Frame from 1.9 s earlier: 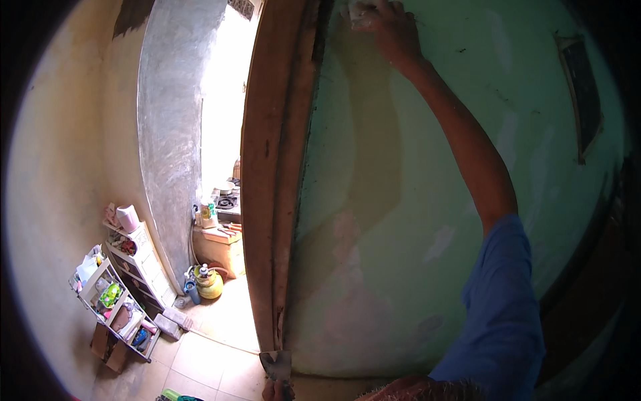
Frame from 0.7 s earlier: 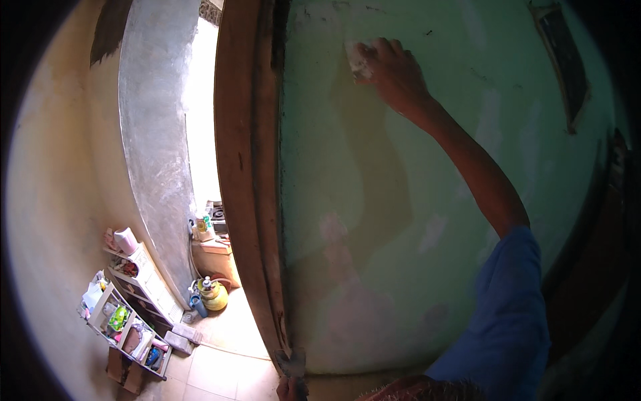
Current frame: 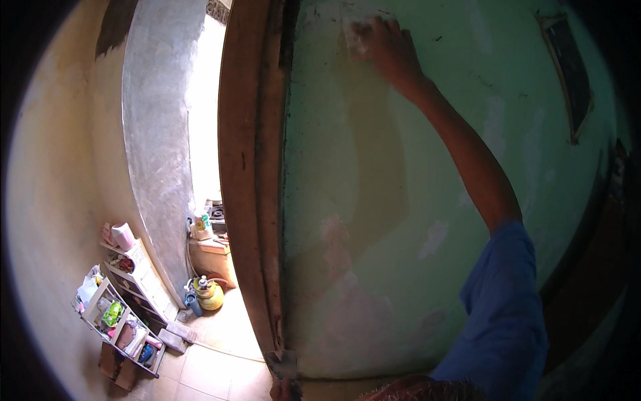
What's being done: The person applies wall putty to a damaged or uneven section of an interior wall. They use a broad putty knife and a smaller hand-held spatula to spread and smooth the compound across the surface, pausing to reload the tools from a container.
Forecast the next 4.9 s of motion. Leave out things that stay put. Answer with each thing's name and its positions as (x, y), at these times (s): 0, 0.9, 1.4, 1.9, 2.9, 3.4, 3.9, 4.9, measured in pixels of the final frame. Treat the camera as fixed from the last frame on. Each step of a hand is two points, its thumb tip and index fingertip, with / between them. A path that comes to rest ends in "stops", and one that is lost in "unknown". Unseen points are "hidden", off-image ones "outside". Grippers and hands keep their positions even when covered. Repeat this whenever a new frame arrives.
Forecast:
putty knife with teal handle: (284, 370) (296, 351) (301, 330) (317, 339) (285, 355) (297, 356) (300, 361) (304, 365)
flat spatula with orange grip: (358, 39) (352, 234) (355, 304) (390, 25) (334, 85) (372, 63) (376, 25) (406, 46)
left hand: (284, 378)/(294, 383) (295, 361)/(304, 363) (299, 342)/(309, 340) (314, 351)/(326, 355) (287, 365)/(300, 368) (296, 367)/(308, 370) (299, 372)/(311, 375) (301, 375)/(313, 378)
right hand: (366, 44)/(357, 30) (379, 231)/(356, 226) (374, 304)/(354, 305) (391, 39)/(395, 15) (351, 78)/(340, 67) (390, 62)/(371, 55) (397, 32)/(378, 21) (425, 46)/(405, 35)

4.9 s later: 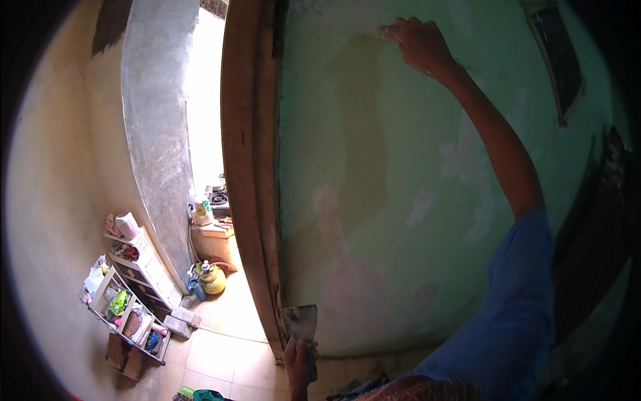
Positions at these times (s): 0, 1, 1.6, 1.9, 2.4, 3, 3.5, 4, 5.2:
putty knife with teal handle: (302, 331) (311, 342) (394, 352) (389, 338) (393, 397) outside outside outside outside
flat spatula with orange grip: (388, 33) (369, 245) (425, 338) (434, 324) (443, 360) outside (452, 378) (454, 376) (438, 360)
left hand: (300, 340)/(311, 343) (310, 352)/(318, 352) (398, 361)/(392, 353) (386, 350)/(388, 348) outside outside outside outside outside
right hand: (404, 32)/(386, 23) (379, 246)/(378, 242) (438, 348)/(429, 343) (438, 331)/(431, 321) (450, 361)/(440, 354) outside/(455, 400) (459, 377)/(449, 378) (462, 374)/(456, 375) (448, 360)/(437, 358)

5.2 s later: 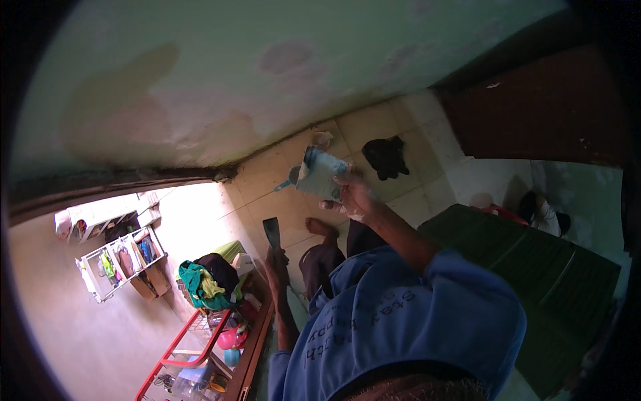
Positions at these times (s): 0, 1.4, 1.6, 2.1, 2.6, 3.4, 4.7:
putty knife with teal handle: (273, 240) (311, 210) (311, 220) (310, 197) (331, 208) (359, 174) (343, 218)
flat spatula with orange grip: (322, 175) (408, 142) (407, 136) (417, 180) (424, 143) (438, 119) (409, 121)
left hand: (279, 251)/(281, 247) (315, 217)/(319, 221) (316, 224)/(321, 228) (313, 205)/(318, 208) (337, 214)/(341, 217) (364, 181)/(367, 186) (349, 224)/(355, 226)
right hand: (337, 175)/(322, 169) (426, 136)/(411, 134) (424, 130)/(409, 129) (433, 174)/(419, 175) (439, 135)/(424, 135) (452, 111)/(436, 114) (423, 107)/(401, 113)

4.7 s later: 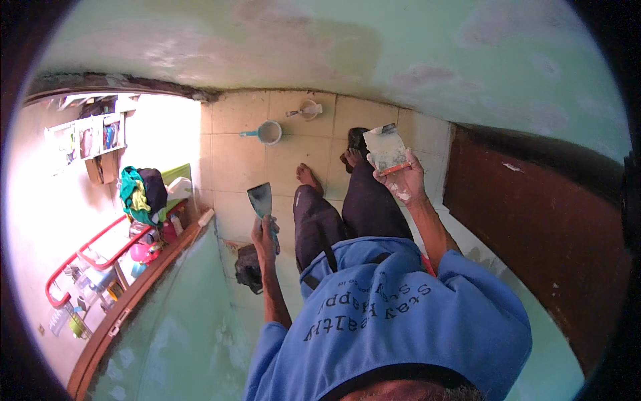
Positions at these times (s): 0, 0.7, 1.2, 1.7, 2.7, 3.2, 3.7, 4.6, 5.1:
putty knife with teal handle: (263, 208) (283, 181) (281, 135) (301, 120) (313, 124) stops
flat spatula with orange grip: (386, 149) (343, 130) (338, 115) (357, 116) (426, 72) (414, 69) (418, 78) (431, 80) (431, 80)
left hand: (265, 217)/(273, 220) (280, 189)/(289, 192) (279, 145)/(287, 146) (299, 125)/(303, 125) (311, 131)/(311, 130) stops
right hand: (412, 144)/(384, 136) (351, 159)/(349, 140) (344, 132)/(342, 115) (372, 116)/(352, 110) (434, 82)/(421, 74) (423, 78)/(410, 69) (424, 86)/(414, 79) (435, 88)/(427, 82) (432, 87)/(430, 83)

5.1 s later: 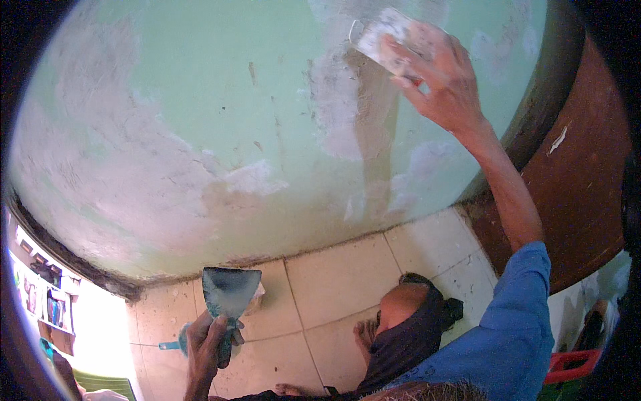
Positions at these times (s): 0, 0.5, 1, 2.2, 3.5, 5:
putty knife with teal handle: (229, 303) (221, 311) (139, 360) (224, 330) (237, 333) (235, 343)
flat spatula with orange grip: (391, 42) (394, 56) (369, 228) (306, 310) (290, 333) (253, 300)
teal plastic dipper of putty: (190, 340) (190, 340) (190, 340) (278, 350) (286, 343) (257, 352)
left hand: (220, 316)/(233, 316) (214, 326)/(226, 330) (142, 368)/(151, 365) (241, 336)/(242, 335) (255, 333)/(245, 323) (230, 348)/(242, 350)
right hand: (407, 73)/(392, 38) (401, 85)/(394, 48) (380, 227)/(376, 229) (316, 310)/(314, 300) (305, 344)/(304, 340) (258, 301)/(252, 297)

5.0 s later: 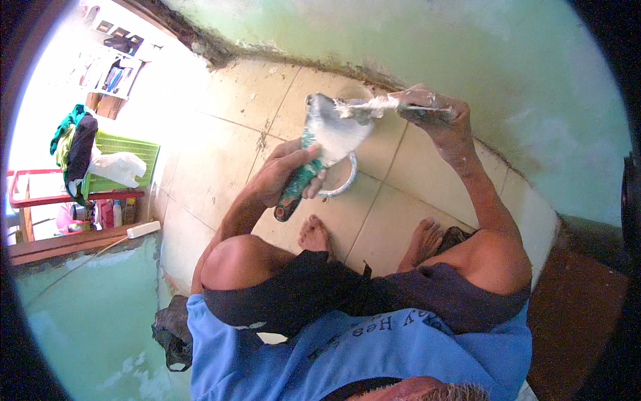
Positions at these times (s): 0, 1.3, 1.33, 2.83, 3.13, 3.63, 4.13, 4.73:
putty knife with teal handle: (324, 143) (358, 146) (358, 146) (362, 118) (354, 124) (353, 129) (337, 104) (416, 55)
flat spatula with orange grip: (396, 107) (418, 119) (411, 126) (404, 120) (424, 104) (438, 114) (422, 138) hidden
left hand: (315, 145)/(323, 157) (346, 150)/(352, 153) (347, 150)/(352, 153) (350, 132)/(360, 101) (337, 151)/(346, 127) (340, 139)/(344, 144) (325, 120)/(325, 124) (407, 66)/(406, 72)
right hand: (402, 112)/(397, 103) (443, 109)/(426, 92) (438, 111)/(418, 93) (426, 135)/(421, 135) (444, 131)/(429, 121) (446, 126)/(430, 108) (435, 152)/(426, 137) unknown

